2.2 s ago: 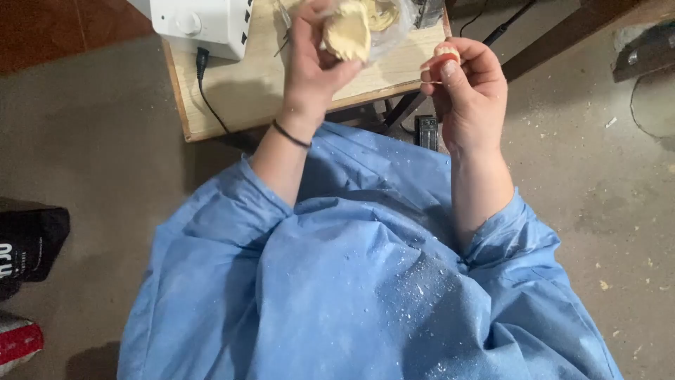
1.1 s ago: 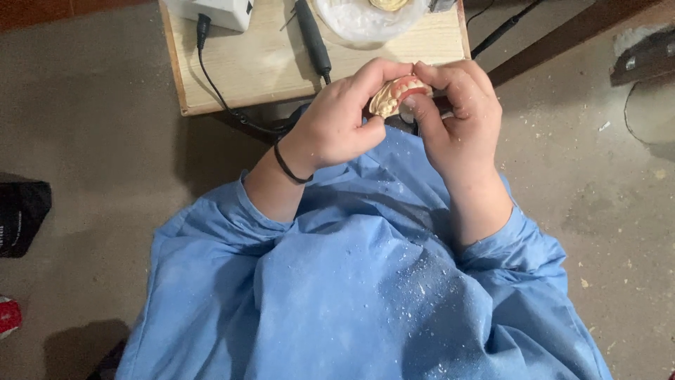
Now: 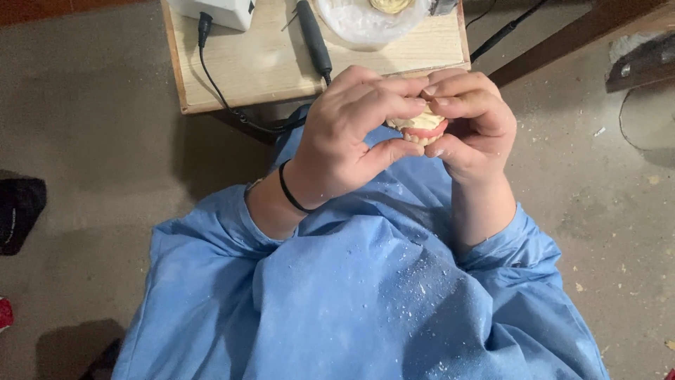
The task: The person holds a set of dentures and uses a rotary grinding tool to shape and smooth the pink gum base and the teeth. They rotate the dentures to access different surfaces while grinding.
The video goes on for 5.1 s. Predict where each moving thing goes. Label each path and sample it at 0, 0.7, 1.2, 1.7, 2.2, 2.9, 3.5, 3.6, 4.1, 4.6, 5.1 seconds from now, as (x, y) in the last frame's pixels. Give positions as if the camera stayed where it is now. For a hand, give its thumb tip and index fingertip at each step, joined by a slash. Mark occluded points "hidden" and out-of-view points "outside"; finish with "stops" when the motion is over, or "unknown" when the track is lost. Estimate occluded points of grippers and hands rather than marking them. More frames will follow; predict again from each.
pink partial denture with white teeth: (424, 134) (423, 126) (408, 124) (414, 129) (404, 118) (394, 116) (376, 100) (380, 94) (390, 117) (411, 135) (418, 138)
cream plaster dental cast: (418, 118) (433, 107) (434, 111) (440, 120) (401, 106) (392, 99) (392, 91) (399, 83) (397, 109) (410, 120) (417, 124)
left hand: (432, 149)/(418, 111) (412, 142)/(407, 105) (400, 121)/(410, 111) (409, 135)/(408, 118) (400, 116)/(385, 93) (391, 104)/(378, 94) (375, 97)/(392, 61) (377, 105)/(392, 48) (385, 100)/(399, 75) (410, 127)/(408, 107) (410, 127)/(414, 110)
right hand: (430, 150)/(437, 110) (427, 131)/(444, 80) (420, 116)/(440, 76) (431, 128)/(434, 97) (436, 121)/(448, 51) (397, 131)/(403, 99) (387, 125)/(398, 108) (395, 118)/(405, 100) (384, 136)/(391, 90) (413, 145)/(421, 114) (415, 150)/(431, 117)

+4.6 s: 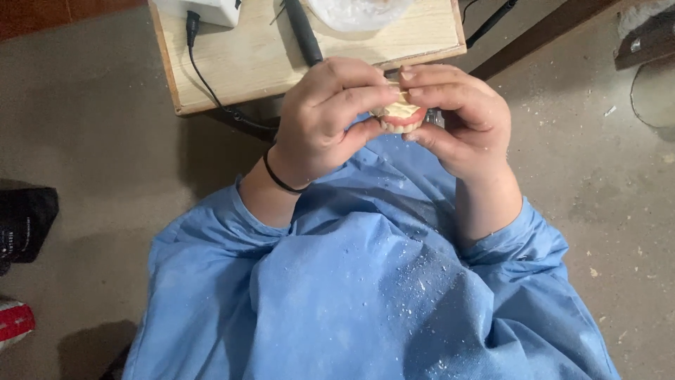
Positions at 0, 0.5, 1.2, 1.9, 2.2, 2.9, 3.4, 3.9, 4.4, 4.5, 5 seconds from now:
pink partial denture with white teeth: (402, 122) (409, 126) (407, 120) (406, 114) (408, 126) (408, 143) (409, 156) (387, 120) (393, 114) (395, 98) (405, 115)
cream plaster dental cast: (400, 108) (407, 111) (416, 107) (382, 115) (388, 124) (404, 106) (414, 129) (410, 111) (417, 112) (423, 110) (416, 131)
left hand: (400, 114)/(395, 93) (400, 114)/(402, 97) (407, 125)/(406, 103) (408, 124)/(397, 90) (397, 111)/(400, 99) (418, 118)/(427, 129) (399, 133)/(397, 144) (398, 110)/(393, 98) (410, 120)/(403, 92) (407, 113)/(402, 80) (396, 106)/(416, 95)
right hand: (405, 133)/(412, 100) (407, 139)/(422, 103) (423, 135)/(398, 116) (403, 136)/(424, 101) (398, 131)/(422, 112) (412, 121)/(423, 108) (419, 111)/(429, 98) (408, 131)/(434, 115) (414, 125)/(439, 116) (415, 142)/(445, 102) (432, 86)/(386, 141)

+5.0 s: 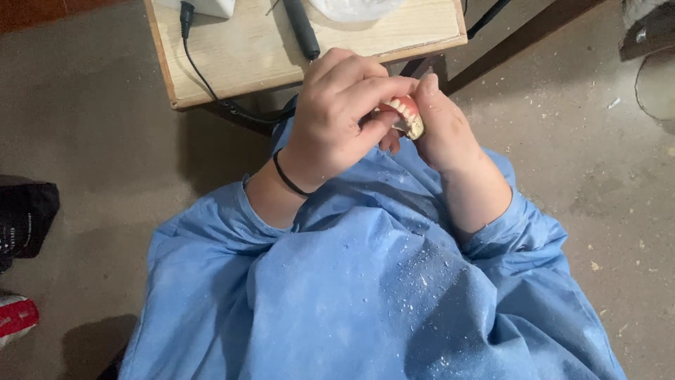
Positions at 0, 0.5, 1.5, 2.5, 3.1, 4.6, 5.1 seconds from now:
pink partial denture with white teeth: (402, 108) (394, 114) (253, 46) (283, 16) (349, 85) (342, 98) (343, 102)
cream plaster dental cast: (413, 123) (404, 127) hidden outside outside outside hidden
black corded rotary grinding handpiece: (301, 24) (301, 24) (301, 24) (396, 70) (409, 98) (412, 106) (430, 112)
left hand: (392, 98)/(413, 87) (389, 102)/(391, 110) (252, 44)/(257, 45) (283, 14)/(274, 7) (349, 85)/(367, 66) (350, 106)/(346, 85) (349, 111)/(345, 94)
right hand: (430, 77)/(384, 135) (405, 74)/(378, 125) unknown

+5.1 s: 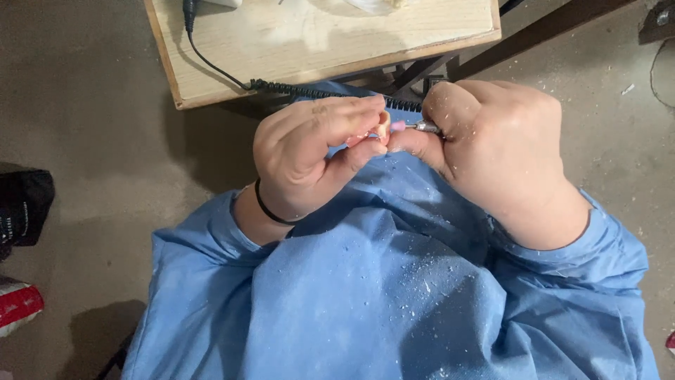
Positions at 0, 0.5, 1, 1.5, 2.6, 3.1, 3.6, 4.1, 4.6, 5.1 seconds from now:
black corded rotary grinding handpiece: (464, 129) (470, 126) (477, 124) (478, 123) (473, 122) (474, 122) (480, 119) (486, 119) stops
left hand: (382, 140)/(378, 119) (383, 136)/(375, 114) (380, 128)/(373, 112) (381, 126)/(373, 111) (381, 130)/(377, 115) (380, 130)/(380, 116) (381, 135)/(377, 119) (386, 132)/(379, 114) (383, 131)/(378, 118) (380, 132)/(376, 117)

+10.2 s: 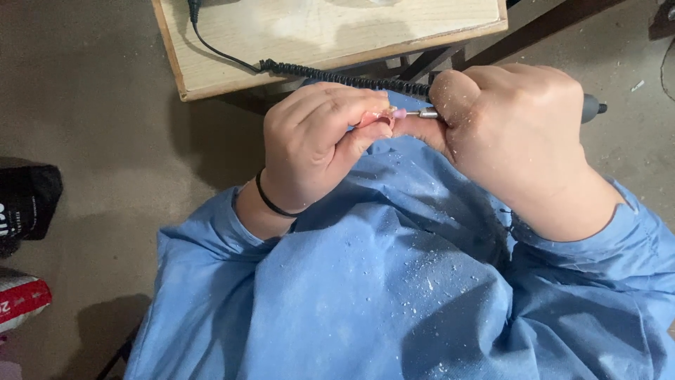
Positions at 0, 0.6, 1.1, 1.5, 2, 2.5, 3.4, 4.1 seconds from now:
left hand: (389, 120)/(385, 107) (388, 118)/(376, 113) (389, 118)/(388, 109) (388, 117)/(383, 111) (387, 122)/(383, 109) (382, 116)/(373, 113) (379, 117)/(369, 114) (388, 118)/(386, 109)
right hand: (388, 126)/(473, 122) (385, 125)/(470, 121) (387, 125)/(469, 118) (389, 130)/(468, 116) (388, 128)/(469, 118) (389, 125)/(464, 114) stops

